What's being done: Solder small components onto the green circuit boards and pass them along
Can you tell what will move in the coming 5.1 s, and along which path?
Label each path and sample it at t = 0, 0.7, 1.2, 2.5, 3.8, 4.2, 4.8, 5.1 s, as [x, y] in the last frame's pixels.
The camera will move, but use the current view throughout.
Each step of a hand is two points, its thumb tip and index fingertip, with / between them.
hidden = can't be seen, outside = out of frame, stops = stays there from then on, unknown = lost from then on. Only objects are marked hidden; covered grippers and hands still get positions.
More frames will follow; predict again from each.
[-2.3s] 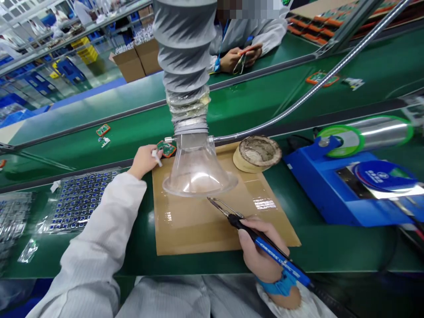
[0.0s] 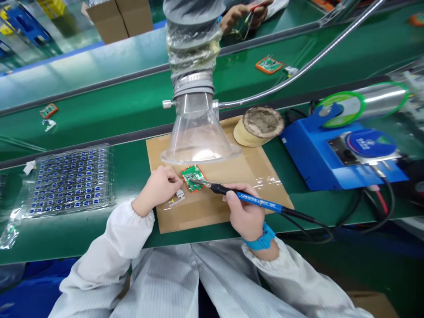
blue soldering iron: [248, 198] [238, 202] [235, 204] [289, 173] [249, 190] [238, 196] [196, 197] [201, 205]
green circuit board in orange frame: [193, 178] [194, 174] [195, 174] [196, 174] [66, 113] stops
green circuit board in orange frame: [270, 64] [270, 64] [270, 64] [270, 64] hidden [177, 168] [174, 187] [181, 192]
right hand: [227, 189]/[224, 188] [215, 194]/[215, 191] [216, 195]/[215, 194] [269, 161]/[278, 148] [229, 180]/[230, 172] [219, 186]/[220, 179] [187, 195]/[183, 182] [192, 202]/[188, 188]

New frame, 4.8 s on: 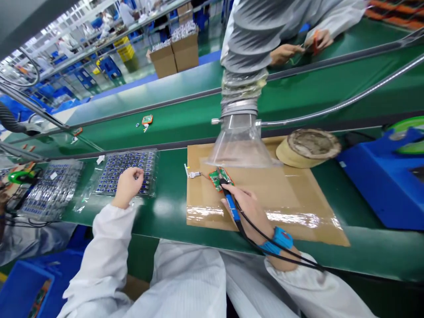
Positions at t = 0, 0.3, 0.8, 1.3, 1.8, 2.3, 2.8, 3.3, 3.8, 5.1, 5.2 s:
blue soldering iron: [231, 203] [236, 211] [255, 208] [257, 201] [258, 202] [286, 216] [277, 212] [276, 212] [277, 212] [290, 219] [290, 220]
green circuit board in orange frame: [220, 178] [223, 185] [230, 185] [232, 180] [233, 179] [233, 183] [233, 184] [233, 185] [232, 186] [224, 183] [204, 176]
small blue component: hidden [135, 183] [204, 189] hidden hidden hidden hidden hidden hidden hidden hidden
left hand: [143, 177]/[145, 177] [138, 185]/[138, 187] [199, 185]/[196, 188] [232, 199]/[229, 201] [223, 194]/[221, 201] [216, 192]/[214, 199] [217, 193]/[214, 197] [217, 192]/[215, 198] [217, 192]/[215, 198] [212, 182]/[205, 184] [198, 165]/[193, 168]
right hand: [222, 199]/[218, 187] [227, 206]/[223, 193] [239, 201]/[238, 190] [230, 192]/[236, 184] [235, 190]/[241, 183] [257, 206]/[260, 202] [251, 202]/[254, 200] [251, 203]/[253, 200] [251, 202]/[254, 200] [262, 208]/[265, 202] [262, 207]/[264, 202]

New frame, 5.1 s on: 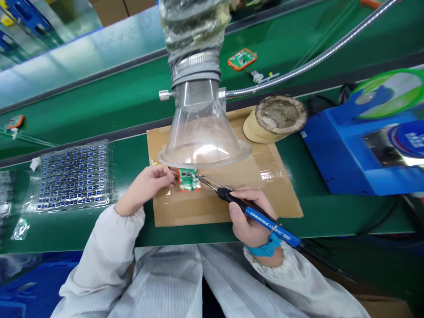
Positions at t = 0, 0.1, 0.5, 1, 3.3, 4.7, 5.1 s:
blue soldering iron: [255, 215] [255, 216] [255, 215] [243, 210] [261, 209] [218, 205] [213, 203]
green circuit board in orange frame: [189, 178] [165, 173] [21, 116] stops
green circuit board in orange frame: [242, 59] [242, 59] [242, 59] hidden hidden [188, 182] [188, 182]
left hand: [175, 178]/[169, 182] [157, 161]/[151, 164] [102, 124]/[102, 121] [95, 191]/[98, 191] unknown
right hand: [228, 203]/[230, 197] [228, 203]/[230, 197] [228, 201]/[230, 197] [219, 199]/[221, 195] [238, 196]/[240, 191] [188, 197]/[195, 185] [190, 192]/[195, 184]

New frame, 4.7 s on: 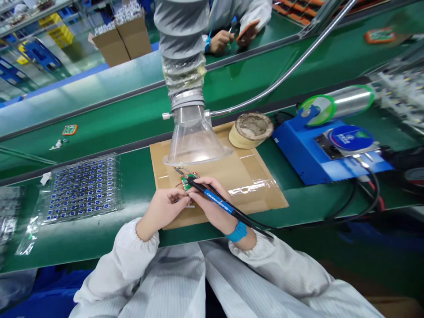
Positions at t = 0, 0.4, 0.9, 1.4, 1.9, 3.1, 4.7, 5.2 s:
blue soldering iron: [215, 198] [211, 198] [228, 199] [233, 199] [235, 200] [247, 201] [233, 190] [233, 193]
green circuit board in orange frame: [189, 182] [189, 182] [191, 181] [193, 179] [192, 180] [173, 183] [12, 144] [12, 144]
left hand: [191, 198]/[191, 203] [184, 192]/[184, 197] [181, 186]/[182, 191] [182, 186]/[182, 192] [182, 186]/[182, 192] [165, 174]/[159, 178] unknown
right hand: [190, 193]/[195, 183] [192, 190]/[195, 183] [208, 192]/[208, 185] [211, 194]/[212, 192] [212, 194]/[212, 191] [226, 192]/[226, 190] [216, 184]/[217, 184] [216, 185]/[217, 185]

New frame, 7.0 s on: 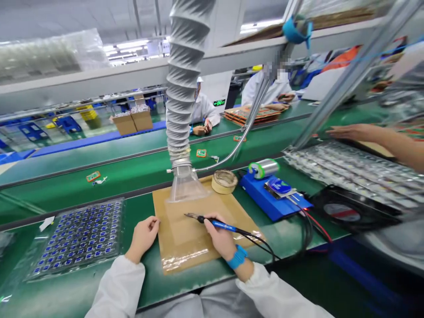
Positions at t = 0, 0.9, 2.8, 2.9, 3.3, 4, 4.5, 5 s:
blue soldering iron: [219, 223] [224, 232] [239, 231] [237, 231] [230, 229] [206, 241] [211, 241] [214, 237]
green circuit board in orange frame: [201, 153] hidden hidden hidden [186, 218] [190, 223] [191, 226] [192, 222]
small blue component: hidden hidden hidden hidden hidden [167, 235] [160, 244] [169, 242]
left hand: [157, 221]/[158, 225] [106, 219]/[107, 221] unknown
right hand: [203, 217]/[203, 220] [207, 226]/[208, 225] [225, 227]/[225, 224] [223, 228]/[224, 225] [214, 221]/[214, 219] [196, 234]/[193, 224] [199, 235]/[197, 224] [194, 232]/[197, 225]

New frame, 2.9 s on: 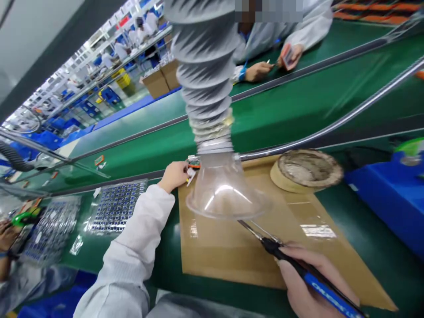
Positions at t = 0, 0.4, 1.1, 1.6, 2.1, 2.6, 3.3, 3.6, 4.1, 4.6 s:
blue soldering iron: [310, 278] [293, 272] [242, 263] [250, 272] [255, 275] [256, 267] [286, 287] [277, 282] [276, 283] [290, 287]
green circuit board in orange frame: hidden [215, 222] [220, 234] [222, 241] [224, 243] [223, 239] [224, 231] stops
small blue component: hidden hidden [190, 234] [179, 246] [189, 249] [201, 252] [201, 232] stops
right hand: [277, 260]/[280, 254] [261, 247]/[260, 241] [227, 249]/[224, 233] [231, 254]/[229, 238] [222, 255]/[228, 247] [222, 250]/[228, 241] [250, 261]/[251, 258] [245, 258]/[245, 257] [246, 260]/[246, 259] [255, 262]/[255, 258]

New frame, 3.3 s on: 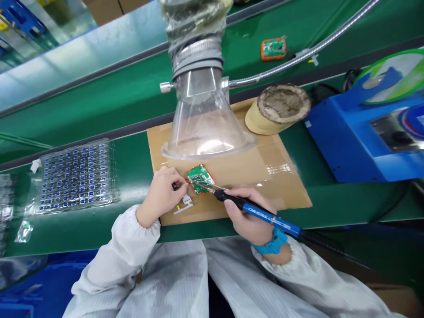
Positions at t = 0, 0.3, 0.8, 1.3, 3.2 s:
blue soldering iron: [255, 211] [248, 209] [247, 210] [258, 210] [282, 199]
green circuit board in orange frame: [200, 178] [200, 179] [199, 178] [199, 178] [110, 83]
green circuit board in orange frame: [273, 48] [273, 48] [273, 48] [273, 48] [159, 117]
left hand: [185, 184]/[184, 191] [185, 184]/[184, 191] [185, 184]/[184, 191] [185, 184]/[184, 191] [155, 124]/[148, 132]
right hand: [224, 199]/[225, 196] [220, 198]/[220, 197] [220, 199]/[221, 199] [228, 199]/[229, 196] [251, 180]/[257, 172]

